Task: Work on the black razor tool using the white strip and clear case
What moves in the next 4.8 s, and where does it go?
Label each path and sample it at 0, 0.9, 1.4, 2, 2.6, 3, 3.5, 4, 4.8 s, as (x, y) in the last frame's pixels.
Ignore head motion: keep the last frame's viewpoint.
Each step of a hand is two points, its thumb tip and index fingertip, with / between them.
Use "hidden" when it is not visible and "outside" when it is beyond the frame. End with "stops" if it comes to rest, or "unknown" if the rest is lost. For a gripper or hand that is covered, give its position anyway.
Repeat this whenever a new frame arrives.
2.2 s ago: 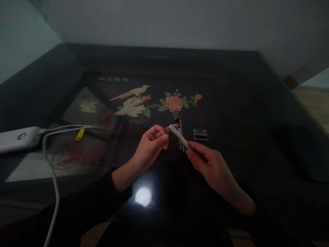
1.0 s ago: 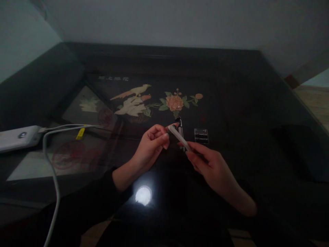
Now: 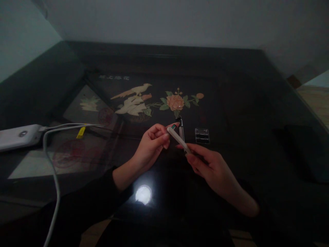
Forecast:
small white cleaning brush: (179, 139) (179, 140) (185, 133) (181, 138) (185, 133) (183, 136) (181, 138) (185, 133) (184, 135)
right hand: (184, 154)/(174, 149) (184, 154)/(174, 150) (189, 147)/(183, 140) (186, 152)/(176, 148) (189, 147)/(182, 140) (187, 150)/(179, 145) (186, 152)/(177, 147) (189, 147)/(183, 141) (189, 148)/(181, 142)

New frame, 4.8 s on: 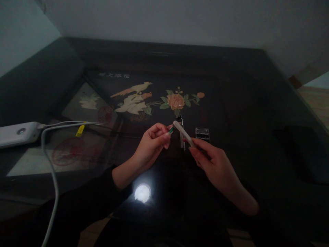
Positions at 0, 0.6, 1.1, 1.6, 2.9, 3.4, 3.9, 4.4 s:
small white cleaning brush: (185, 134) (181, 137) (184, 134) (185, 134) (182, 135) (181, 137) (189, 129) (192, 138)
black razor cartridge with green strip: (171, 130) (171, 129) (171, 131) (171, 130) (171, 130) (171, 129) (174, 132) (184, 145)
left hand: (173, 134)/(165, 136) (173, 134)/(165, 134) (174, 134)/(165, 135) (173, 134)/(165, 135) (173, 134)/(165, 134) (174, 134)/(165, 134) (174, 135)/(167, 133) (187, 152)/(181, 139)
right hand: (189, 147)/(181, 142) (186, 152)/(177, 146) (188, 148)/(180, 142) (189, 147)/(181, 141) (188, 150)/(180, 144) (186, 151)/(177, 148) (193, 144)/(184, 139) (185, 154)/(184, 147)

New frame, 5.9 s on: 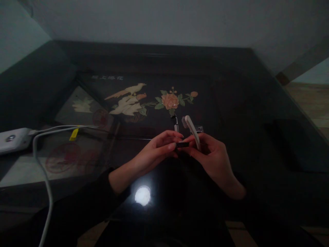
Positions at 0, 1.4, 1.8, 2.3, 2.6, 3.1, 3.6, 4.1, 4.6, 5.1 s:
small white cleaning brush: (194, 131) (189, 134) (190, 122) (178, 131) (178, 130) (179, 130) (174, 134) (177, 133) (175, 134) (173, 136)
black razor cartridge with green strip: (182, 145) (182, 146) (169, 130) (165, 125) stops
left hand: (178, 145)/(181, 137) (178, 151)/(185, 142) (167, 134)/(173, 126) (163, 129)/(167, 122) stops
right hand: (182, 147)/(183, 145) (182, 148)/(181, 144) (189, 140)/(184, 132) (181, 143)/(174, 137) (182, 143)/(175, 137) (182, 142)/(173, 138) (179, 147)/(171, 140) (181, 145)/(175, 136) (179, 148)/(172, 140) (177, 151)/(170, 145)

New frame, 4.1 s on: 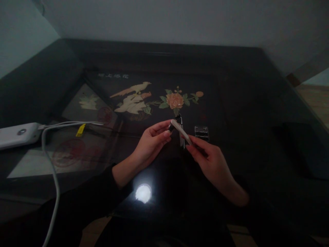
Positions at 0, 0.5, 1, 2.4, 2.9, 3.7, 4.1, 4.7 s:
right hand: (187, 145)/(180, 136) (184, 148)/(176, 140) (183, 151)/(174, 144) (187, 146)/(180, 137) (182, 152)/(174, 144) (184, 149)/(177, 141) (182, 152)/(174, 144) (186, 146)/(180, 138)

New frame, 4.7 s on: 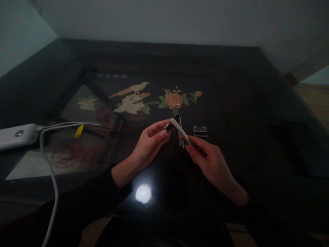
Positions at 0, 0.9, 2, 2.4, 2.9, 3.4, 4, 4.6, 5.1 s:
small white cleaning brush: (182, 131) (183, 130) (180, 133) (178, 135) (179, 133) (176, 137) (182, 131) (175, 133) (176, 130)
left hand: (169, 131)/(170, 121) (169, 132)/(170, 123) (169, 131)/(170, 122) (171, 130)/(171, 121) (171, 131)/(171, 122) (169, 131)/(170, 121) (170, 131)/(171, 121) (165, 126)/(167, 117) (165, 128)/(167, 118)
right hand: (185, 146)/(178, 138) (186, 145)/(179, 138) (184, 147)/(177, 141) (183, 149)/(175, 143) (183, 148)/(176, 142) (181, 151)/(172, 143) (186, 146)/(179, 129) (183, 153)/(174, 131) (186, 148)/(178, 128)

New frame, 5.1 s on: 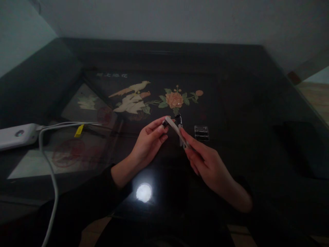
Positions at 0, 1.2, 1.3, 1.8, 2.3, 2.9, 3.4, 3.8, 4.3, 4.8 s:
right hand: (187, 149)/(179, 128) (189, 146)/(180, 128) (188, 147)/(179, 129) (185, 153)/(175, 135) (188, 146)/(180, 129) (189, 146)/(181, 129) (188, 146)/(180, 130) (185, 152)/(176, 135) (187, 148)/(179, 131) (185, 151)/(176, 134)

